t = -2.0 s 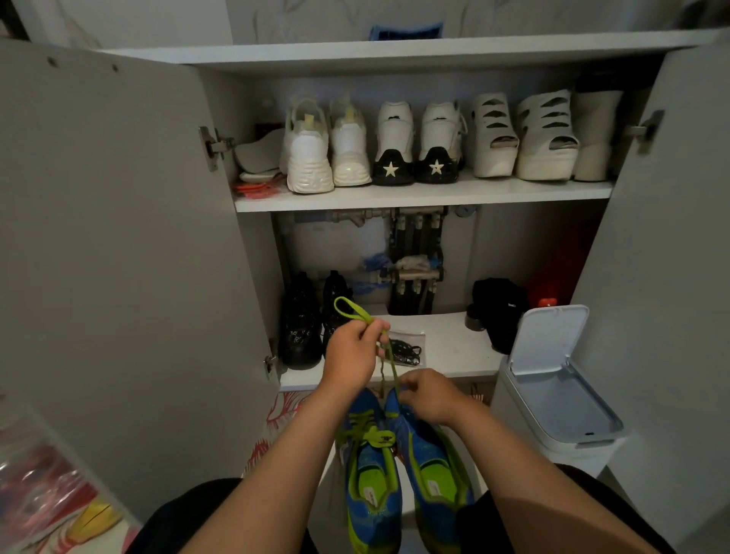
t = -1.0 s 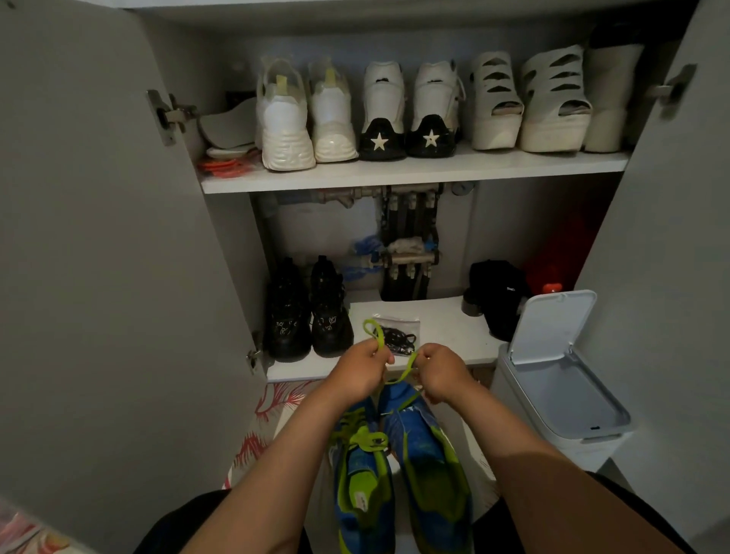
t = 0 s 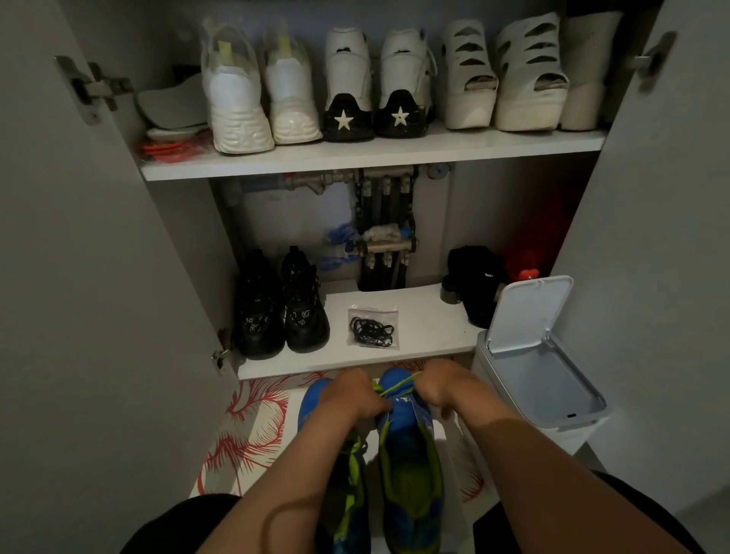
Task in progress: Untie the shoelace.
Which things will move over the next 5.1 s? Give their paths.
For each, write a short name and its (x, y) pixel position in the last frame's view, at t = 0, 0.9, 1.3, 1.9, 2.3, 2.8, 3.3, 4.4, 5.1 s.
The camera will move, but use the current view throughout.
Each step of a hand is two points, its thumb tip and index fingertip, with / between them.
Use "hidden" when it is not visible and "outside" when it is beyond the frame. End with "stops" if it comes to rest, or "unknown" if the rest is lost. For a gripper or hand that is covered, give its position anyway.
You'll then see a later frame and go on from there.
neon green shoelace: (395, 387) (260, 316) (379, 363) (359, 378) (405, 418) (398, 449) (376, 476) stops
neon green shoelace: (355, 448) (355, 448) (355, 448) (355, 448) (355, 448) (355, 448) (355, 448) (327, 437) (328, 423)
blue and green sneaker: (408, 463) (406, 488) stops
left hand: (390, 404)/(372, 399) (235, 275)/(264, 271) (372, 344)/(392, 367) (356, 313)/(362, 320) (406, 411)/(400, 412) (385, 474)/(398, 416) (309, 415)/(321, 391) (323, 446)/(313, 429) (324, 448)/(316, 447)
right hand: (423, 391)/(427, 397) (393, 349)/(395, 367) (392, 280)/(368, 271) (378, 419)/(356, 421) (425, 415)/(415, 425) (418, 403)/(426, 405) (353, 417)/(335, 403) (334, 419)/(326, 420) (356, 321)/(346, 311)

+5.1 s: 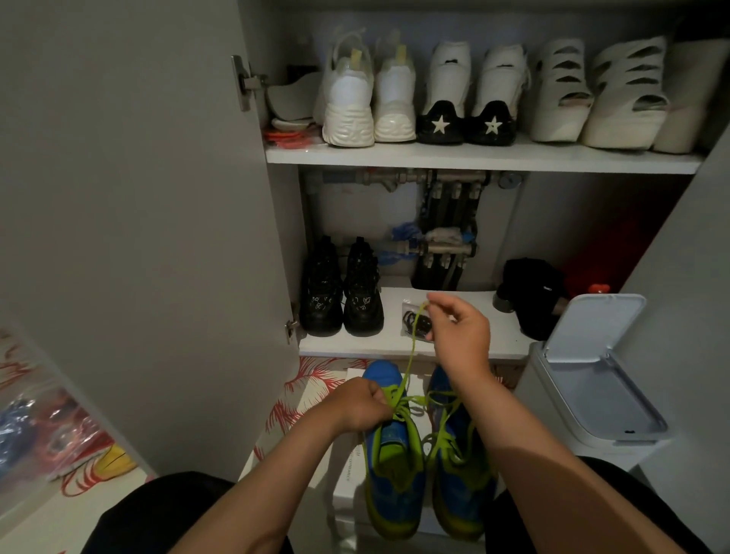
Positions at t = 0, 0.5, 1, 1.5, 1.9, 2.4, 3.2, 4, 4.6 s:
neon green shoelace: (403, 391) (380, 396) (394, 405) (407, 410) (405, 406) (404, 402) (390, 405) (388, 405) (379, 413)
left hand: (389, 416)/(383, 414) (356, 334)/(353, 347) (350, 385)/(354, 357) (389, 402)/(382, 410) (382, 399)/(389, 404) (405, 418)/(393, 416) (379, 357)/(383, 370) (359, 373)/(369, 376) (346, 383)/(361, 371)
right hand: (433, 307)/(427, 296) (391, 406)/(384, 396) (434, 385)/(433, 375) (421, 414)/(412, 415) (404, 421)/(415, 416) (405, 420)/(412, 413) (397, 411)/(403, 412) (399, 416)/(401, 413) (389, 425)/(383, 412)

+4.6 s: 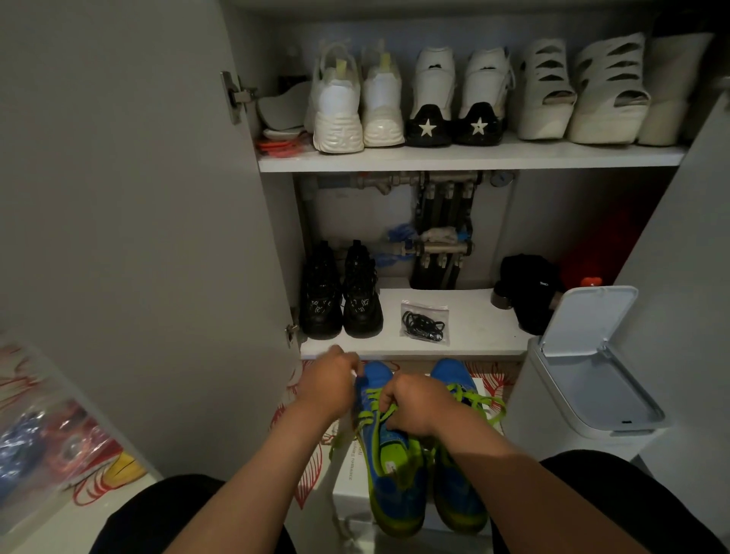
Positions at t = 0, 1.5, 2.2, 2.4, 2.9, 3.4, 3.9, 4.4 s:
neon green shoelace: (373, 409) (386, 402) (391, 393) (392, 392) (397, 400) (393, 398) (389, 393) (390, 392)
left hand: (344, 383)/(359, 371) (378, 415)/(373, 421) (381, 407)/(370, 418) (380, 408)/(374, 411) (379, 415)/(384, 400) (385, 402)/(387, 397) (375, 394)/(375, 388) (379, 391)/(377, 399)
right hand: (388, 422)/(382, 410) (392, 400)/(374, 388) (408, 354)/(403, 362) (405, 357)/(400, 367) (429, 339)/(428, 357) (405, 395)/(401, 393) (390, 404)/(401, 402) (399, 404)/(390, 397)

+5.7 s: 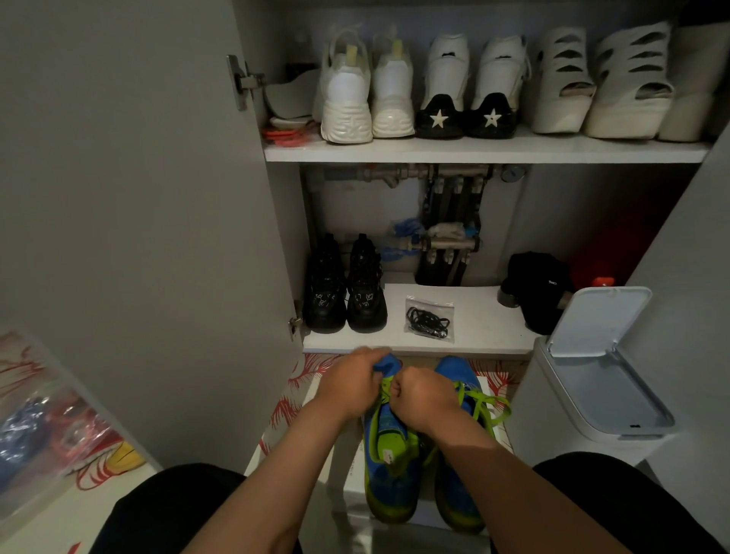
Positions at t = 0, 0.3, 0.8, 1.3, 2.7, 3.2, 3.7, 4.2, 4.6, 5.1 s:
neon green shoelace: (386, 392) (383, 392) (385, 391) (376, 389) (380, 398) (382, 394) (391, 385) (388, 388) (394, 376) (389, 388)
left hand: (376, 371)/(390, 351) (364, 380)/(372, 379) (384, 386)/(393, 382) (336, 363)/(342, 354) (380, 407)/(381, 395) (381, 402)/(375, 399) (377, 399)/(378, 399) (380, 397)/(379, 404) (383, 390)/(380, 399) (383, 395)/(373, 407)
right hand: (398, 390)/(399, 400) (403, 397)/(402, 403) (397, 389)/(398, 399) (402, 396)/(403, 409) (392, 397)/(388, 392) (392, 398)/(378, 384) (418, 362)/(413, 359) (404, 386)/(401, 393) (409, 361)/(395, 348) (402, 369)/(394, 380)

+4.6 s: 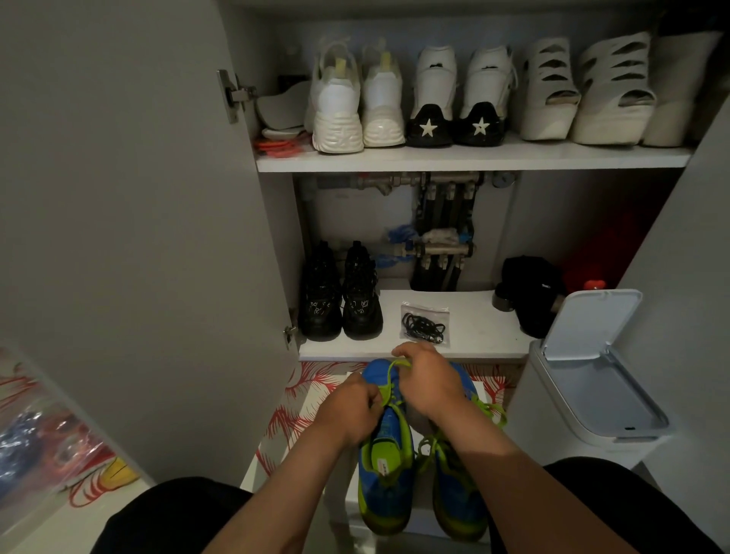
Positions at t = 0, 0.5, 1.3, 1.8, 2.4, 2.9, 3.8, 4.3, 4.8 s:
neon green shoelace: (390, 384) (385, 396) (394, 401) (393, 400) (382, 395) (382, 400) (374, 395) (380, 395) (369, 391)
left hand: (379, 399)/(376, 407) (379, 403)/(369, 416) (377, 408)/(380, 397) (380, 402)/(383, 396) (361, 386)/(362, 384) (372, 391)/(371, 398) (361, 362)/(364, 350) (383, 382)/(380, 379) (350, 335)/(353, 345)
right hand: (404, 368)/(391, 355) (397, 377)/(390, 388) (420, 368)/(423, 373) (419, 409)/(410, 398) (394, 403)/(391, 396) (392, 403)/(390, 396) (391, 400)/(395, 399) (384, 385)/(393, 395) (385, 400)/(389, 402)

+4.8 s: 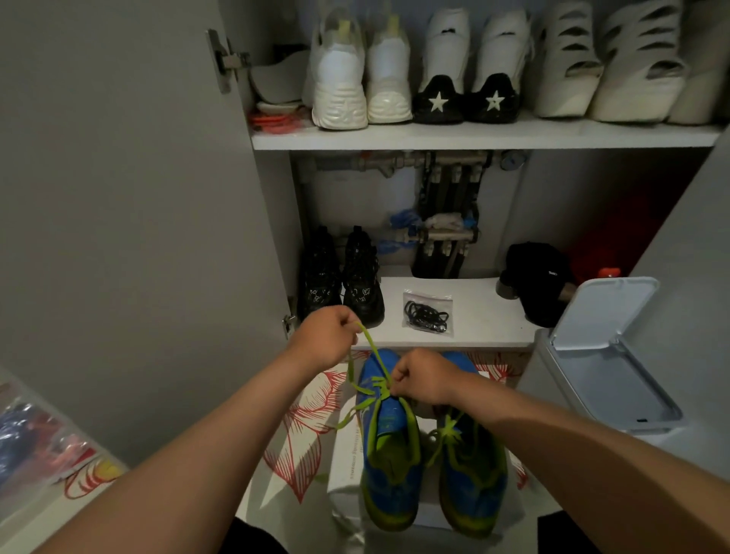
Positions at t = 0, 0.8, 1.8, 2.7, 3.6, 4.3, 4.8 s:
neon green shoelace: (374, 383) (382, 389) (360, 397) (391, 384) (384, 382) (390, 380) (396, 375)
left hand: (354, 325)/(357, 336) (389, 370)/(378, 375) (328, 367)/(319, 381) (388, 407)/(376, 393) (382, 401)/(386, 378) (385, 373)/(378, 384) (388, 388)/(378, 390)
right hand: (390, 392)/(394, 394) (381, 374)/(387, 379) (393, 393)/(382, 390) (412, 376)/(398, 369) (392, 363)/(389, 370) (398, 381)/(381, 370) (415, 343)/(411, 336)

